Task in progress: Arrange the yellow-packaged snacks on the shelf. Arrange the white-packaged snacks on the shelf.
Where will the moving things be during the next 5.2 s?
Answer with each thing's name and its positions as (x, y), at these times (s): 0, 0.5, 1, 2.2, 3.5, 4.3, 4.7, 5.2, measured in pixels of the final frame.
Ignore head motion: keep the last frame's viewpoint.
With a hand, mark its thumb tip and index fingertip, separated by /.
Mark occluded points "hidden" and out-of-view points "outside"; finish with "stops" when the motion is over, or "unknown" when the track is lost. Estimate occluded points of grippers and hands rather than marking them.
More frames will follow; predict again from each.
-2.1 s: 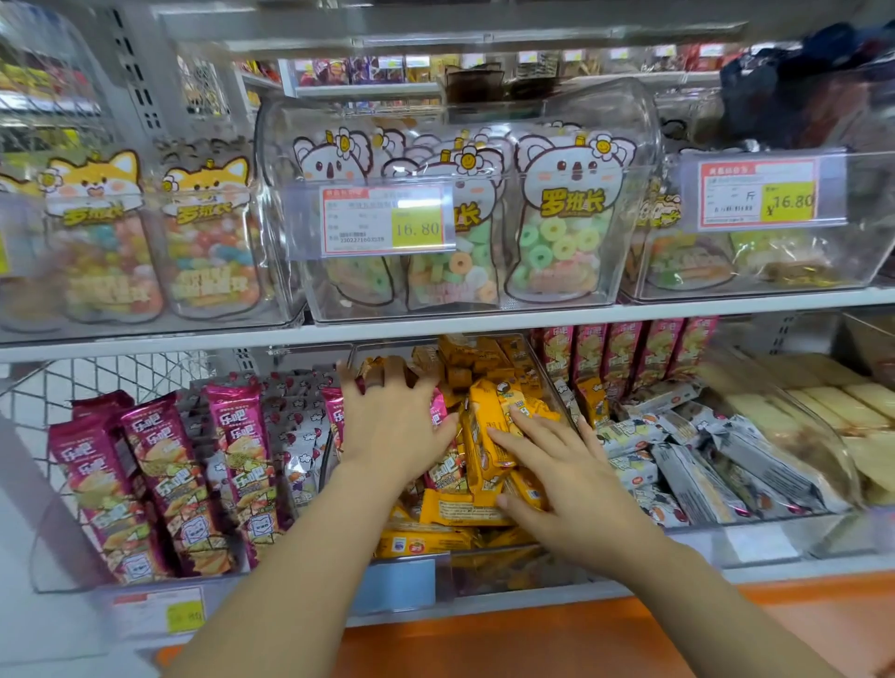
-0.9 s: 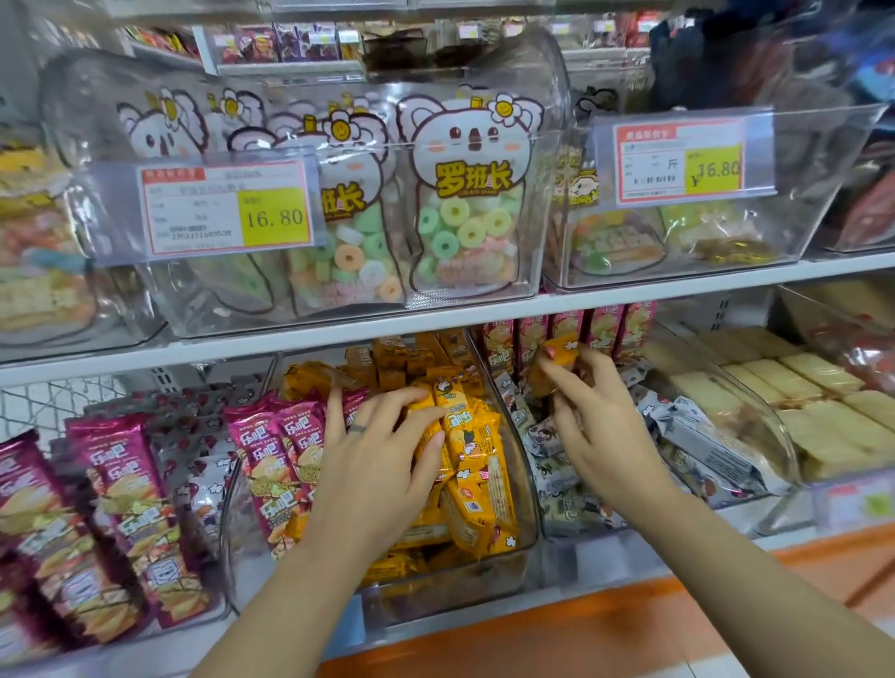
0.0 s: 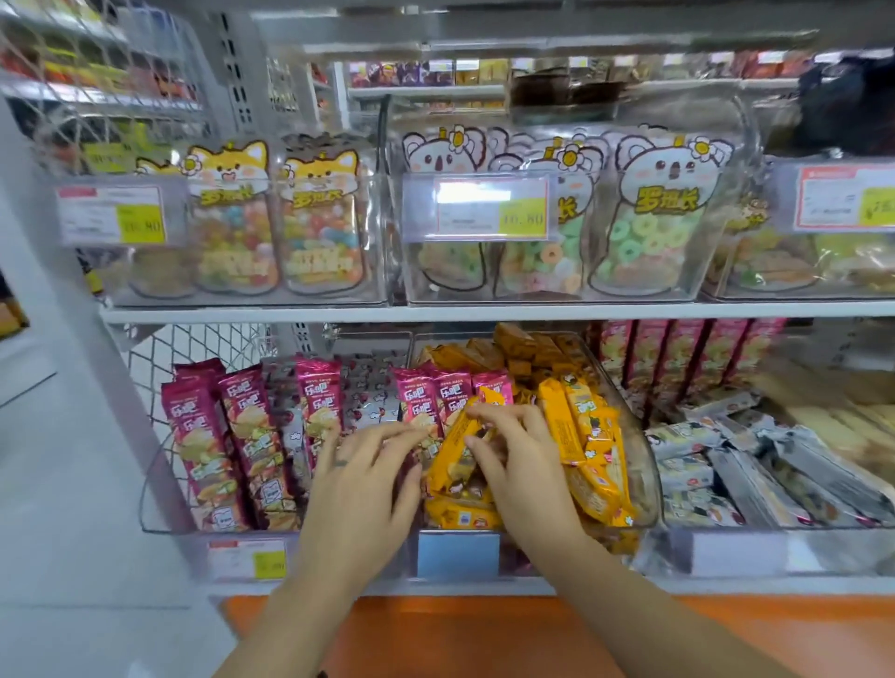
yellow snack packet: (457, 445) (481, 459) stops
bunch of white snack packets: (828, 475) (828, 475) (828, 475) (767, 448) (363, 435) (353, 476) (360, 481) (369, 487)
left hand: (418, 464)/(428, 434) (452, 491)/(461, 456) (557, 468)/(562, 441) (591, 447)/(601, 443) (384, 522)/(371, 435) (340, 476)/(347, 421) (452, 448)/(472, 424) (631, 468)/(642, 450)
right hand: (470, 431)/(461, 400) (503, 467)/(502, 431) (716, 458)/(728, 412) (739, 501)/(780, 405) (373, 441)/(390, 350) (359, 456)/(352, 389) (486, 468)/(461, 425) (693, 468)/(687, 408)

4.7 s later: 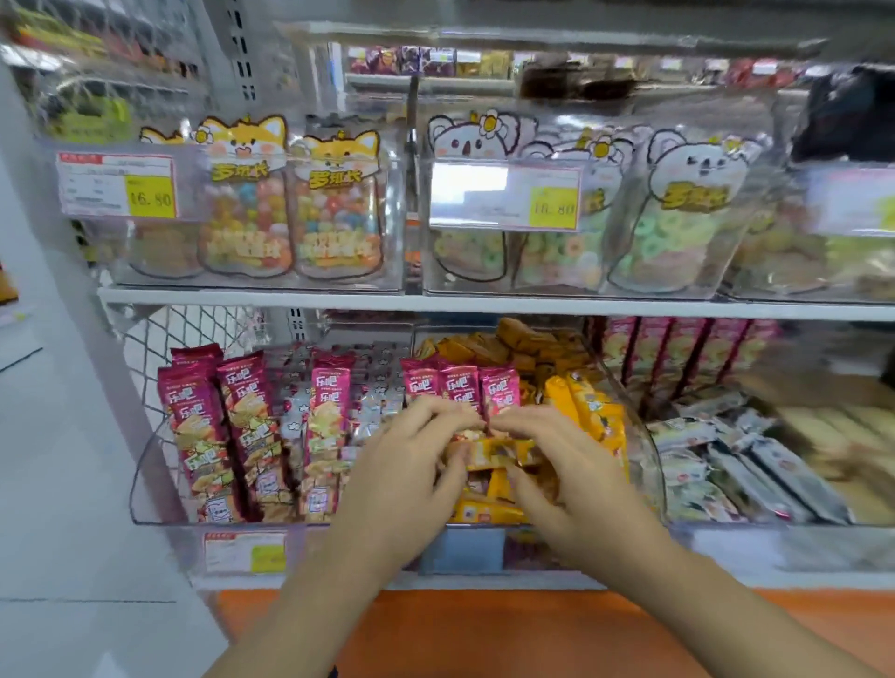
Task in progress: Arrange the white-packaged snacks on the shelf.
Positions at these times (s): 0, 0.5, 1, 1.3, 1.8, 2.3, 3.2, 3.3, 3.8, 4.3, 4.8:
bunch of white snack packets: hidden (866, 455) (866, 455) (855, 434) (821, 412) outside outside outside outside outside (565, 446)
bunch of white snack packets: hidden hidden hidden hidden (683, 455) (737, 477) (753, 489) (762, 492) (773, 487) (767, 470) (457, 477)
left hand: (466, 441)/(485, 417) (641, 465)/(651, 447) (641, 453)/(643, 441) (647, 451)/(651, 445) (672, 445)/(687, 434) (736, 471)/(756, 428) (745, 508)/(806, 482) (743, 509)/(813, 488) (768, 515)/(791, 459) (768, 511)/(802, 436) (452, 535)/(469, 440)
right hand: (501, 463)/(477, 418) (694, 467)/(690, 407) (663, 488)/(637, 411) (674, 483)/(651, 413) (704, 469)/(707, 438) (852, 447)/outside outside outside outside outside (527, 470)/(542, 395)

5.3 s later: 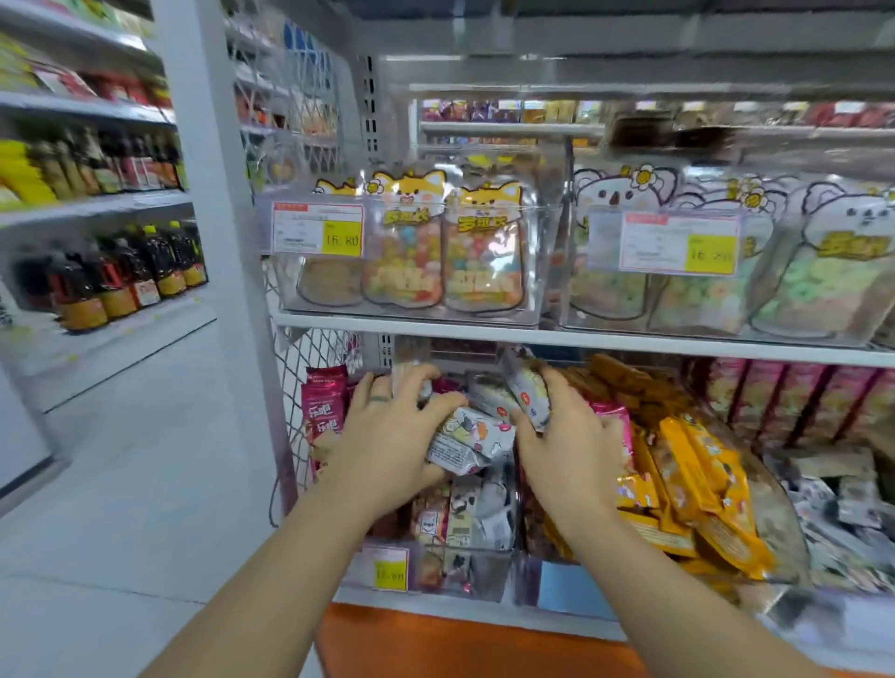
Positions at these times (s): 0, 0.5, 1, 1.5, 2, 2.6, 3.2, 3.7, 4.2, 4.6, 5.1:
bunch of white snack packets: (520, 389) (471, 378) (486, 377) stops
bunch of white snack packets: (464, 436) (448, 405) (432, 385) (421, 395) (432, 373) (407, 380) stops
bunch of white snack packets: hidden hidden hidden hidden hidden hidden hidden outside (838, 486) (839, 479) (870, 479)
left hand: (453, 461)/(462, 387) (448, 421)/(432, 352) (445, 386)/(407, 335) (412, 415)/(393, 378) (408, 382)/(427, 353) (478, 426)/(489, 403) (828, 509)/(840, 498) (880, 466)/(885, 454) (836, 514)/(814, 452) (821, 530)/(826, 477) (863, 531)/(878, 491)
right hand: (516, 400)/(539, 360) (489, 401)/(473, 344) (479, 420)/(459, 372) (473, 435)/(468, 401) (470, 436)/(462, 412) (523, 479)/(514, 454) outside/(886, 526) outside outside outside outside

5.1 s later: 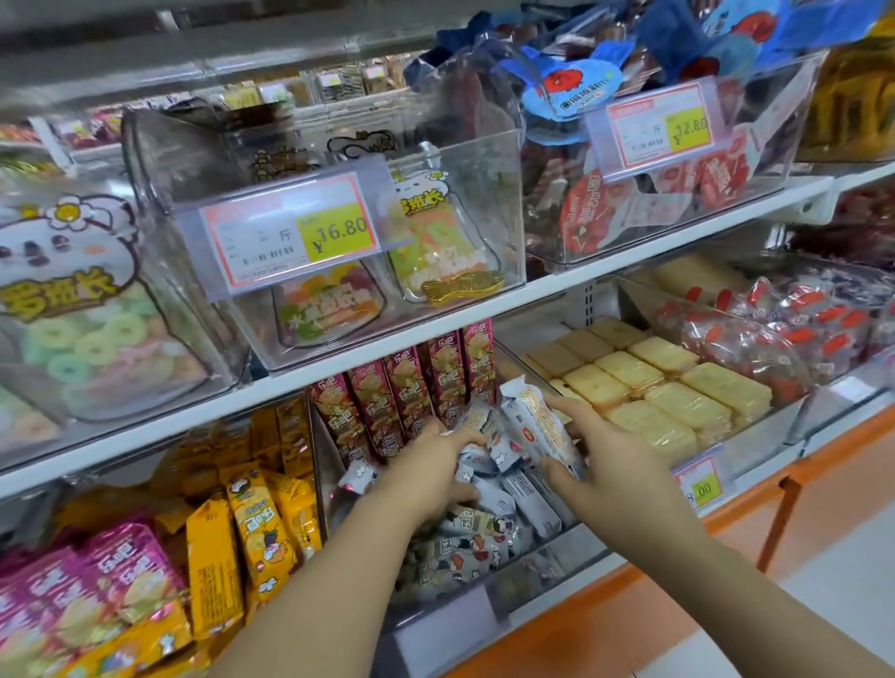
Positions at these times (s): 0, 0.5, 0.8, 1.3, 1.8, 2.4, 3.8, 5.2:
white snack packets: (538, 426) (495, 465) (369, 534) outside outside outside outside hidden
bunch of white snack packets: (473, 436) (414, 459) (260, 512) outside outside outside outside outside
white snack packets: hidden hidden hidden hidden hidden hidden (435, 508) (494, 436)
left hand: (479, 491)/(488, 441) (432, 506)/(433, 431) (282, 572)/(274, 496) outside outside outside (302, 553)/(333, 535) (403, 481)/(420, 459)
right hand: (536, 449)/(535, 384) (503, 493)/(493, 423) (377, 542)/(385, 458) outside outside outside (420, 525)/(413, 487) (505, 472)/(485, 437)

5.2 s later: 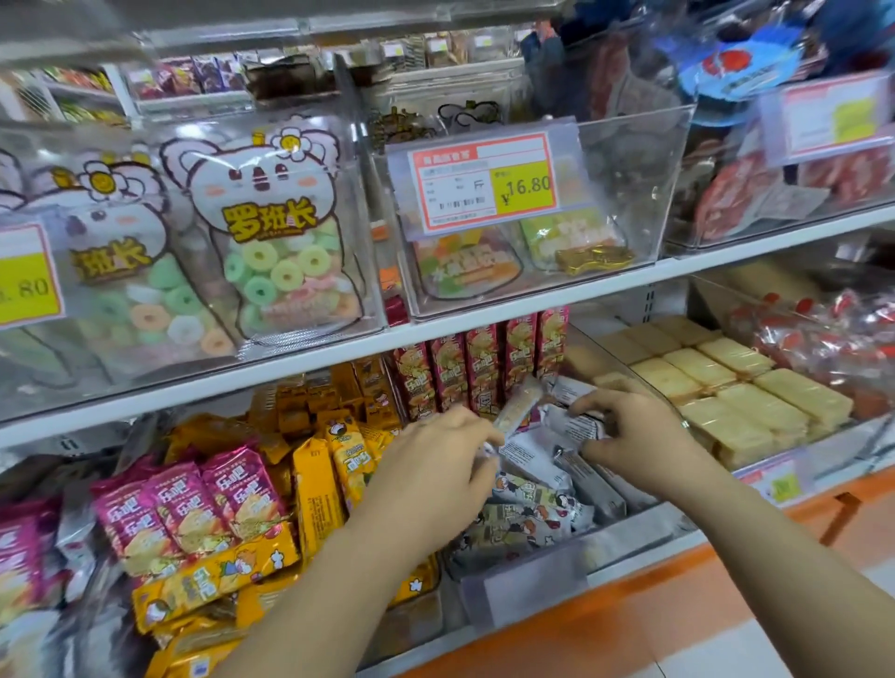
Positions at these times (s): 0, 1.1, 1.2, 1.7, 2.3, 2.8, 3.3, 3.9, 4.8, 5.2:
white snack packets: (576, 412) (640, 428) (643, 419) (622, 409) (164, 535) outside (16, 474) (47, 470) stops
bunch of white snack packets: (529, 454) (558, 467) (561, 458) (540, 446) (80, 612) outside (25, 626) outside outside outside
bunch of pink snack packets: (190, 510) (190, 510) (190, 510) (190, 510) (190, 510) (190, 510) (190, 510) (190, 510) (190, 510) (169, 510)
left hand: (502, 441)/(514, 424) (535, 495)/(537, 433) (536, 483)/(538, 422) (506, 462)/(517, 373) (62, 664)/outside outside outside outside outside outside
right hand: (584, 448)/(565, 413) (648, 466)/(630, 430) (649, 462)/(633, 424) (613, 485)/(620, 447) (147, 652)/(83, 631) outside outside/(37, 431) outside outside/(2, 675) (109, 550)/(130, 453)

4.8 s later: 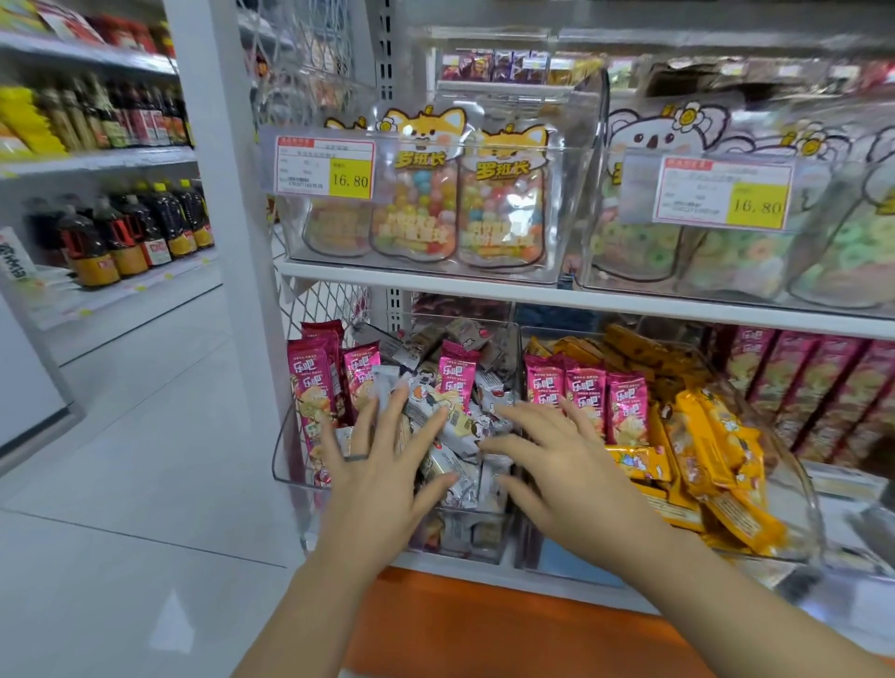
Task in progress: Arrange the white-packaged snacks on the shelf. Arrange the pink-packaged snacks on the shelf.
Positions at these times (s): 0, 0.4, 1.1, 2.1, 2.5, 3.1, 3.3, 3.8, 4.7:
bunch of white snack packets: (434, 426) (417, 415) (417, 415) (417, 415) (417, 415) (417, 415) (417, 415) hidden hidden
bunch of pink snack packets: (586, 401) (565, 397) (564, 395) (629, 377) (761, 390) outside outside outside outside
left hand: (454, 468)/(439, 409) (466, 462)/(457, 418) (567, 403)/(551, 331) (636, 381)/(654, 327) (797, 416)/(878, 335) outside outside outside outside
right hand: (498, 488)/(483, 452) (540, 405)/(561, 344) (567, 382)/(566, 345) (668, 390)/(657, 333) (844, 407)/(872, 339) outside outside outside outside

